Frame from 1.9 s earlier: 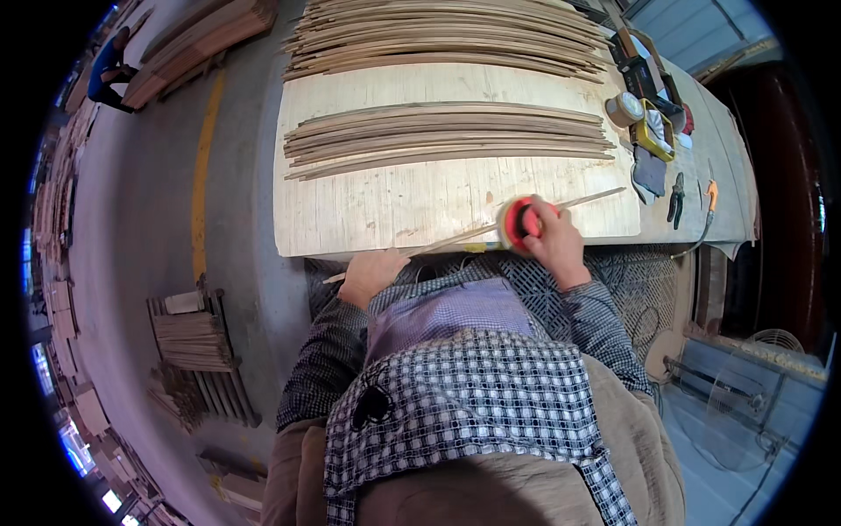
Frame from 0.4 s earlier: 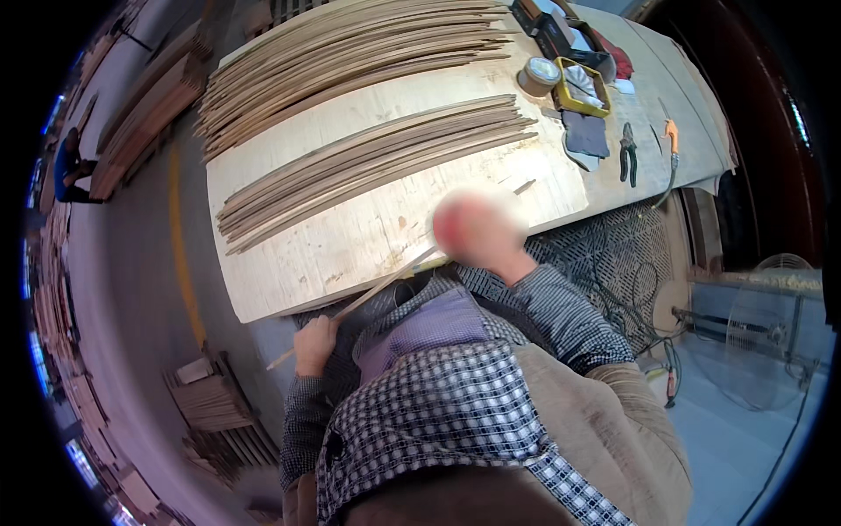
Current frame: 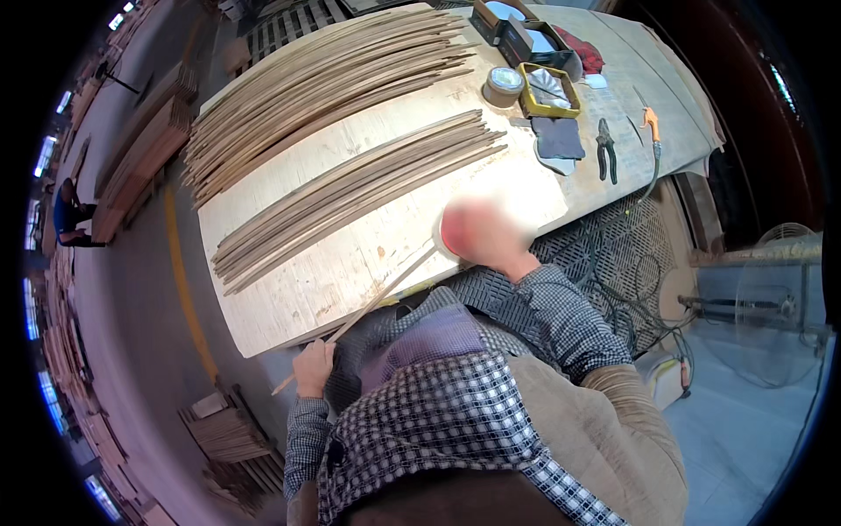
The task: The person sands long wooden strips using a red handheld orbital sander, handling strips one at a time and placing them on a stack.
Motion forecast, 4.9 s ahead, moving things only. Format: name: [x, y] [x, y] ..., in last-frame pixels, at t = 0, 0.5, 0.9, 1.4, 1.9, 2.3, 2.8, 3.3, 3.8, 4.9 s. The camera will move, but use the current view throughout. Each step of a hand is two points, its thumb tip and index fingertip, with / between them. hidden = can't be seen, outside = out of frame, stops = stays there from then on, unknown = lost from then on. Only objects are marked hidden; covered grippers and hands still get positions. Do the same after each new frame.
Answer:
red round hand sander: [463, 230] [467, 217] [362, 306] [444, 237] [482, 205] [471, 201] [379, 285] [454, 227] [370, 294] [471, 216]
left hand: [331, 346]/[321, 353] [316, 362]/[305, 369] [331, 346]/[320, 353] [325, 349]/[313, 356] [326, 349]/[314, 357] [335, 348]/[325, 350] [343, 332]/[339, 330] [336, 335]/[330, 340] [336, 336]/[331, 343] [310, 359]/[300, 364]
right hand: [466, 233]/[465, 212] [467, 232]/[468, 209] [357, 317]/[347, 305] [439, 248]/[435, 223] [475, 220]/[475, 198] [472, 204]/[471, 190] [388, 296]/[358, 276] [457, 231]/[453, 201] [382, 309]/[353, 289] [472, 225]/[473, 200]

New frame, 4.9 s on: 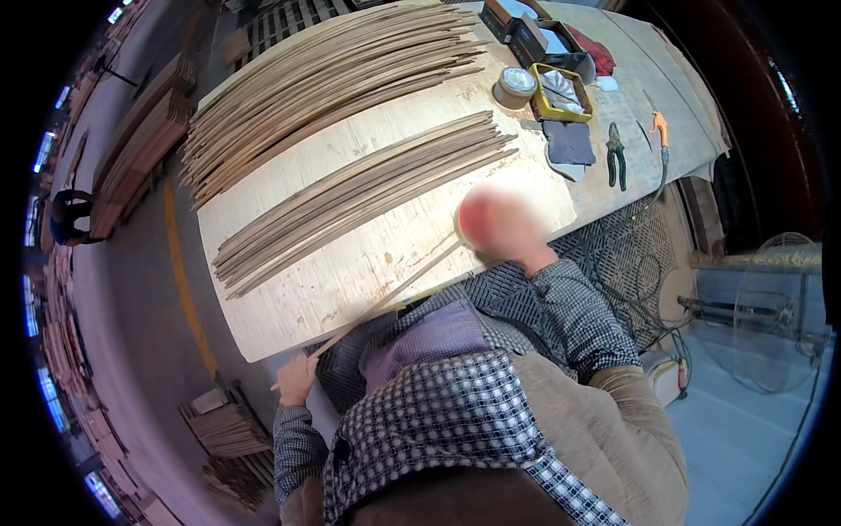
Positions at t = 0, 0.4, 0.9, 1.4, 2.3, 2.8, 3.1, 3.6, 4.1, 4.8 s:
red round hand sander: [481, 220] [454, 250] [492, 245] [510, 228] [513, 224] [457, 265] [515, 219] [503, 217] [507, 205] [441, 266]
long thin wooden strip: [406, 283] [416, 296] [426, 314] [433, 319] [432, 317] [428, 312] [436, 305] [423, 295] [425, 293] [413, 294]
left hand: [314, 360]/[304, 365] [329, 361]/[318, 364] [336, 372]/[325, 374] [333, 376]/[320, 381] [332, 378]/[321, 381] [344, 371]/[333, 373] [349, 370]/[337, 373] [345, 366]/[335, 370] [345, 365]/[334, 369] [358, 350]/[346, 354]
right hand: [482, 229]/[483, 204] [454, 263]/[450, 239] [495, 271]/[486, 238] [516, 255]/[512, 217] [517, 251]/[510, 216] [462, 288]/[448, 259] [519, 243]/[520, 206] [507, 241]/[503, 205] [510, 227]/[508, 188] [449, 284]/[433, 259]

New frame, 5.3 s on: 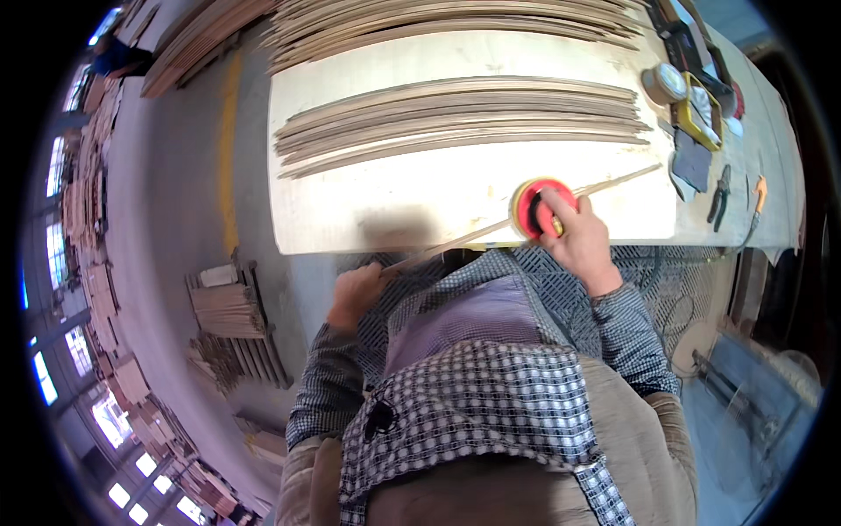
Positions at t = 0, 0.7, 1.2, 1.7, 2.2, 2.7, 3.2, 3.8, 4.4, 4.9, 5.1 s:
red round hand sander: [543, 209] [473, 240] [443, 240] [517, 211] [535, 204] [498, 221] [451, 234] [574, 205] [503, 228] [632, 200] [617, 202]
long thin wooden strip: [493, 229] [500, 205] [489, 208] [477, 220] [484, 221] [472, 229] [498, 217] [493, 224] [506, 223] [511, 215] [514, 214]
left hand: [389, 275]/[374, 279] [387, 260]/[373, 262] [392, 259]/[379, 263] [388, 263]/[375, 258] [390, 262]/[380, 261] [380, 264]/[369, 264] [381, 261]/[377, 255] [385, 257]/[374, 259] [376, 261]/[365, 263] [375, 258]/[361, 260] [371, 259]/[357, 261]
right hand: [549, 237]/[549, 190] [485, 261]/[462, 230] [453, 260]/[427, 229] [519, 237]/[516, 186] [541, 222]/[545, 171] [504, 241]/[498, 196] [466, 254]/[445, 222] [574, 225]/[587, 179] [506, 253]/[495, 216] [626, 221]/[644, 183] [614, 214]/[628, 185]

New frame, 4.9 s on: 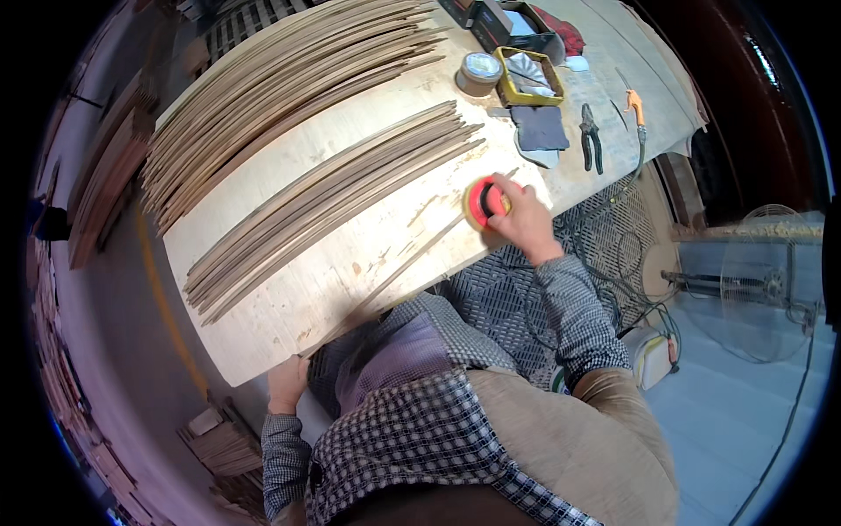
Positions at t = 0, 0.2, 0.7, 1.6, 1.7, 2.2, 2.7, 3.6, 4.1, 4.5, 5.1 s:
red round hand sander: [489, 203] [481, 210] [488, 194] [437, 236] [472, 205] [399, 274] [438, 245] [341, 340] [425, 249] [335, 340] [486, 207]
long thin wooden strip: [403, 268] [407, 265] [411, 264] [401, 266] [400, 268] [402, 269] [408, 271] [400, 276] [388, 279] [398, 275] [411, 267]
left hand: [307, 360]/[298, 366] [305, 361]/[296, 368] [309, 361]/[300, 364] [318, 358]/[309, 366] [315, 359]/[307, 366] [313, 361]/[306, 369] [313, 366]/[306, 374] [326, 355]/[318, 363] [328, 354]/[327, 352] [319, 357]/[311, 357] [307, 367]/[297, 373]
right hand: [494, 224]/[492, 181] [485, 221]/[484, 189] [492, 203]/[491, 179] [440, 244]/[430, 219] [480, 213]/[475, 182] [411, 290]/[388, 264] [446, 259]/[434, 220] [361, 346]/[330, 337] [430, 267]/[415, 221] [355, 349]/[324, 337] [491, 226]/[490, 180]

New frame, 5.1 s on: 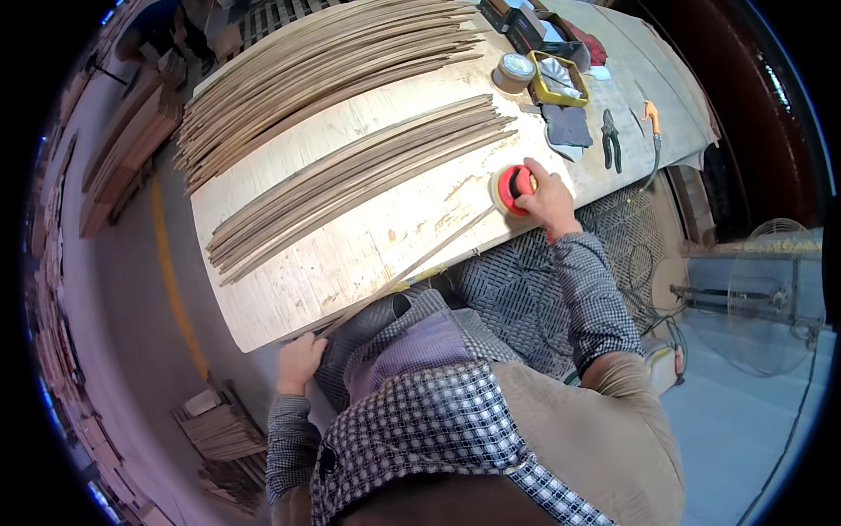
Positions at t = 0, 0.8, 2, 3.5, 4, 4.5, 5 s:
red round hand sander: [515, 189] [487, 202] [403, 250] [499, 205] [495, 202] [496, 203] [489, 230]
long thin wooden strip: [436, 249] [421, 256] [396, 263] [160, 367] outside [408, 225] [398, 263]
left hand: [323, 341]/[312, 347] [336, 330]/[325, 338] [334, 323]/[327, 345] unknown
right hand: [519, 207]/[519, 165] [493, 219]/[490, 179] [410, 269]/[394, 245] [507, 218]/[506, 169] [504, 213]/[501, 170] [505, 218]/[498, 174] [500, 233]/[498, 207]

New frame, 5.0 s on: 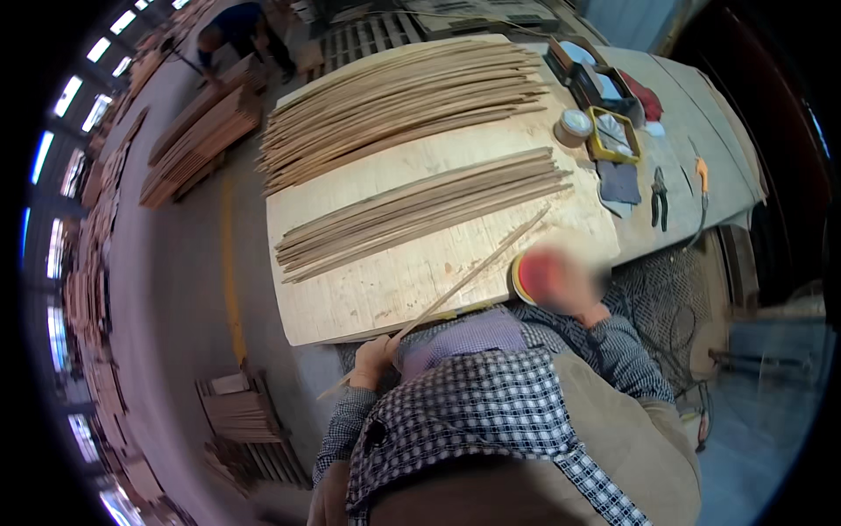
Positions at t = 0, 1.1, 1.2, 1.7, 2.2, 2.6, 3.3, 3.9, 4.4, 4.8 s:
red round hand sander: [536, 276] [535, 249] [534, 252] [535, 250] [526, 251] [476, 272] [542, 243] [535, 249] [437, 305] [551, 251]
long thin wooden strip: [449, 293] [454, 299] [453, 295] [452, 298] [446, 299] [439, 302] [451, 302] [437, 308] [422, 319] [432, 320]
left hand: [396, 342]/[390, 344] [391, 339]/[379, 343] [391, 337]/[378, 340] [385, 339]/[373, 343] [382, 340]/[370, 343] [382, 341]/[371, 347] [386, 348]/[378, 351] [397, 344]/[391, 347] [392, 341]/[387, 341] [399, 343]/[397, 340]
right hand: [546, 281]/[548, 256] [539, 260]/[535, 233] [535, 265]/[530, 238] [539, 263]/[535, 233] [528, 268]/[523, 237] [473, 287]/[463, 268] [538, 252]/[532, 229] [540, 258]/[536, 226] [448, 318]/[427, 293] [555, 263]/[549, 226]

